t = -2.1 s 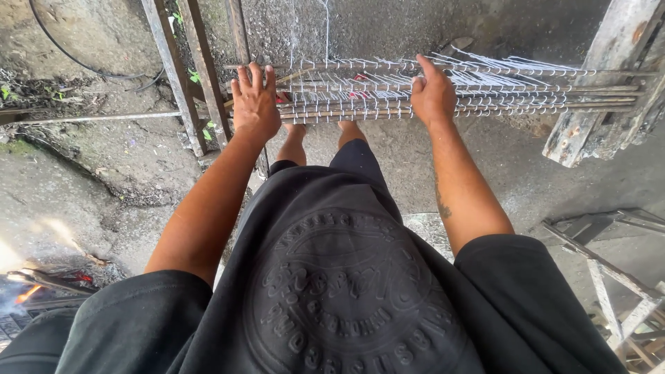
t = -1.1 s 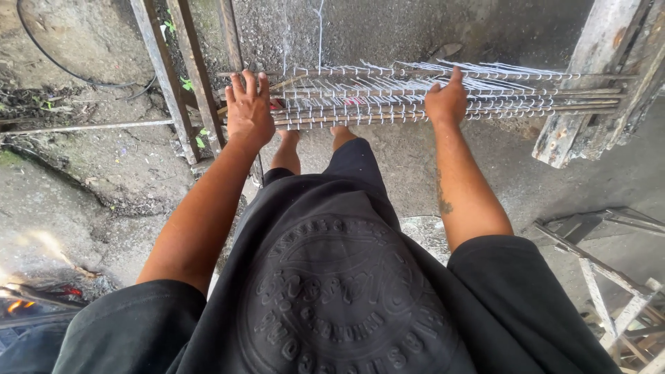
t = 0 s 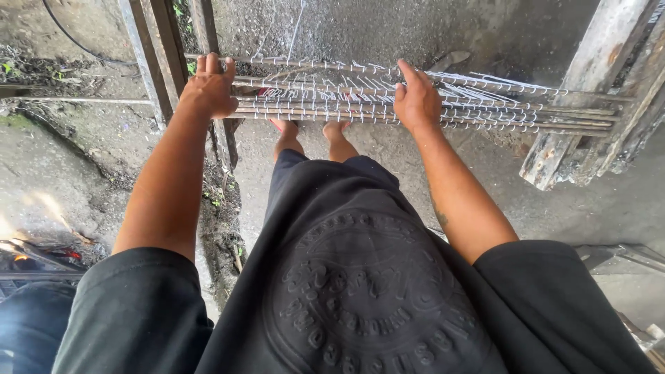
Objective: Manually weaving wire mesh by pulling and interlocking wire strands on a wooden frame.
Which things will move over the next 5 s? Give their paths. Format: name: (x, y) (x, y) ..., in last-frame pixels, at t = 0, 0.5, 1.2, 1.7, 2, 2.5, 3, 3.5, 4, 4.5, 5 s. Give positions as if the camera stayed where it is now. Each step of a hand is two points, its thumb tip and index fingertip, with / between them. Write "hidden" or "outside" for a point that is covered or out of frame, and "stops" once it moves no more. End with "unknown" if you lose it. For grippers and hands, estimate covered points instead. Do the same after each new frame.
right hand: (399, 85)/(401, 60) (422, 93)/(428, 71) (426, 91)/(430, 67) (430, 95)/(439, 67) (432, 98)/(437, 71) (445, 96)/(451, 71) (439, 97)/(440, 73) (468, 92)/(493, 76) (478, 103)/(487, 80) (470, 101)/(479, 76) (507, 101)/(525, 84)

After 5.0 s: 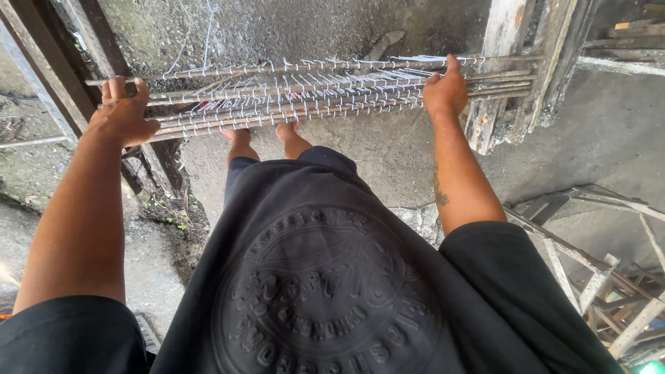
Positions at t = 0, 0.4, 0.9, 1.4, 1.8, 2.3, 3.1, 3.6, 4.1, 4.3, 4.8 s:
wooden rod with white strings: (324, 65) (325, 66) (327, 65) (324, 65) (324, 65) (321, 66) (318, 66) (317, 66) (336, 91) stops
left hand: (150, 128)/(147, 79) (150, 128)/(147, 78) (154, 126)/(149, 78) (152, 127)/(147, 80) (152, 129)/(148, 79) (152, 126)/(147, 79) (151, 128)/(147, 79) (146, 123)/(144, 82) (134, 112)/(118, 82) (117, 103)/(110, 72) outside
right hand: (434, 75)/(448, 55) (421, 79)/(423, 55) (413, 81)/(411, 56) (462, 75)/(473, 51) (455, 73)/(458, 49) (460, 79)/(456, 57) (466, 80)/(458, 57) (475, 83)/(475, 53) (378, 45)/(371, 26) (234, 42)/(216, 18) (182, 63)/(184, 55)

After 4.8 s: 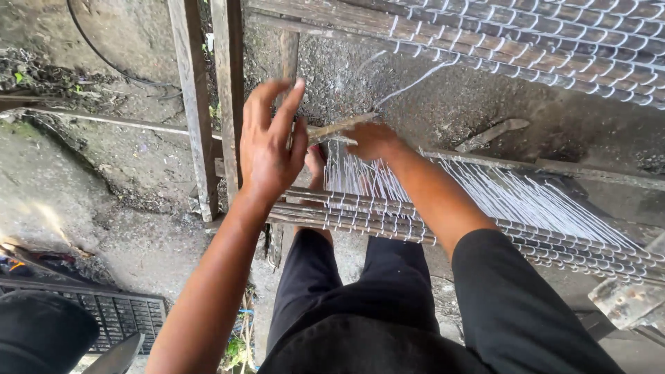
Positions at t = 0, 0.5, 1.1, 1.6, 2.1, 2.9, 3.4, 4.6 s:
wooden rod with white strings: hidden (627, 107) (557, 182) (568, 190) (510, 183) (480, 152) (467, 134) (480, 140)
left hand: (297, 117)/(301, 84) (319, 69)/(331, 61) (310, 126)/(323, 119) (324, 146)/(335, 138) (318, 170)/(338, 133) (295, 151)/(333, 102) (302, 139)/(335, 99) (297, 149)/(335, 98)
right hand: (342, 147)/(340, 131) (451, 155)/(446, 138) (449, 219)/(443, 201) (408, 220)/(401, 204) (382, 171)/(391, 151) (374, 116)/(389, 84) (351, 106)/(343, 124) (384, 117)/(373, 136)

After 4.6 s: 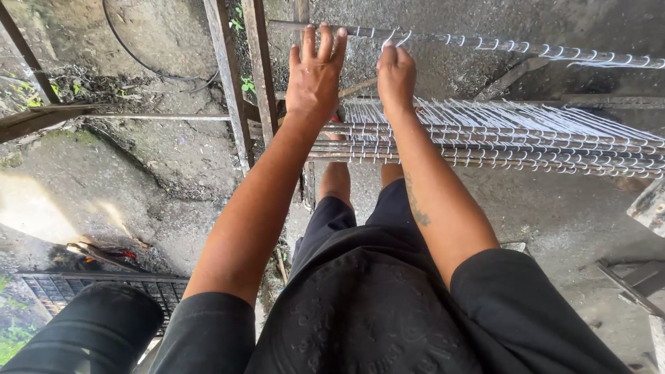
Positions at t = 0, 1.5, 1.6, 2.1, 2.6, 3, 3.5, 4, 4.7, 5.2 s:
wooden rod with white strings: (478, 43) (492, 48) (491, 48) (490, 49) (505, 50) (502, 50) (499, 51) (511, 51) stops
left hand: (315, 84)/(343, 29) (316, 89)/(342, 35) (316, 89)/(342, 36) (315, 89)/(342, 35) (317, 91)/(341, 35) (319, 92)/(340, 35) (321, 95)/(341, 37) (321, 98)/(341, 36) (311, 90)/(342, 36) (314, 90)/(342, 38)
right hand: (390, 45)/(381, 66) (413, 56)/(407, 67) (421, 54)/(413, 68) (416, 58)/(403, 68) (476, 67)/(479, 54) (442, 62)/(438, 73) (438, 50)/(431, 65) (448, 50)/(441, 58) (469, 61)/(463, 71) (465, 52)/(456, 67)

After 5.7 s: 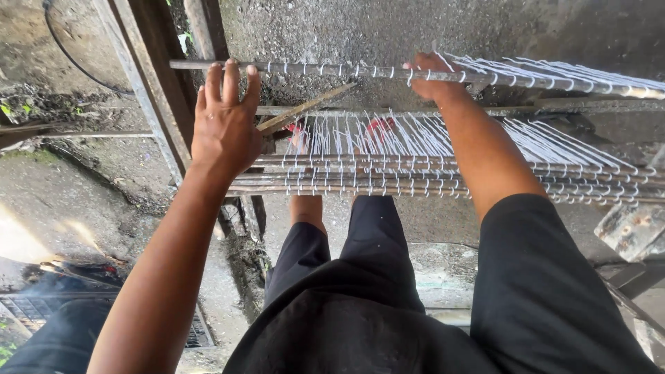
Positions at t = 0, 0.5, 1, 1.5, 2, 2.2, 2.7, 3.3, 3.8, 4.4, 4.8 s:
wooden rod with white strings: (426, 76) (469, 76) (473, 76) (470, 79) (487, 86) stops
left hand: (229, 125)/(252, 69) (225, 126)/(252, 64) (226, 126)/(251, 66) (230, 126)/(254, 63) (232, 140)/(256, 77) (234, 143)/(256, 77) (240, 147)/(257, 77) (242, 150)/(260, 78) (243, 146)/(261, 82) stops
right hand: (415, 79)/(415, 58) (450, 83)/(445, 101) (443, 87)/(430, 99) (457, 75)/(437, 96) (448, 83)/(444, 86) (498, 97)/(504, 82) (461, 91)/(450, 103) (473, 92)/(485, 86) (505, 99)/(497, 109) (500, 88)/(481, 91) (567, 89)/(573, 67)

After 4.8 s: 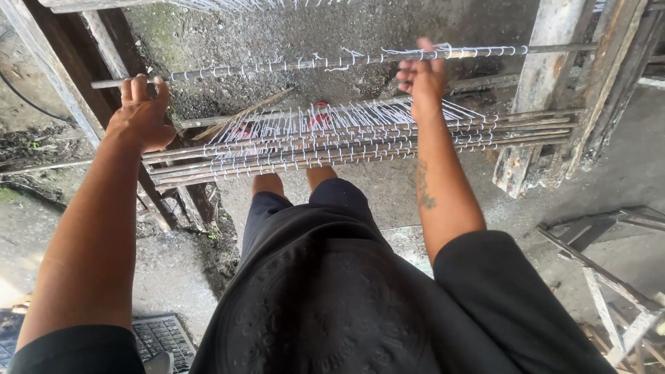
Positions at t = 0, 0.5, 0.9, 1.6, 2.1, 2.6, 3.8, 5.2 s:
right hand: (419, 59)/(420, 41) (399, 62)/(390, 78) (394, 45)/(387, 73) (431, 66)/(421, 77) (425, 62)/(422, 71) (464, 54)/(456, 41) (492, 55)/(473, 61) (486, 62)/(487, 58)

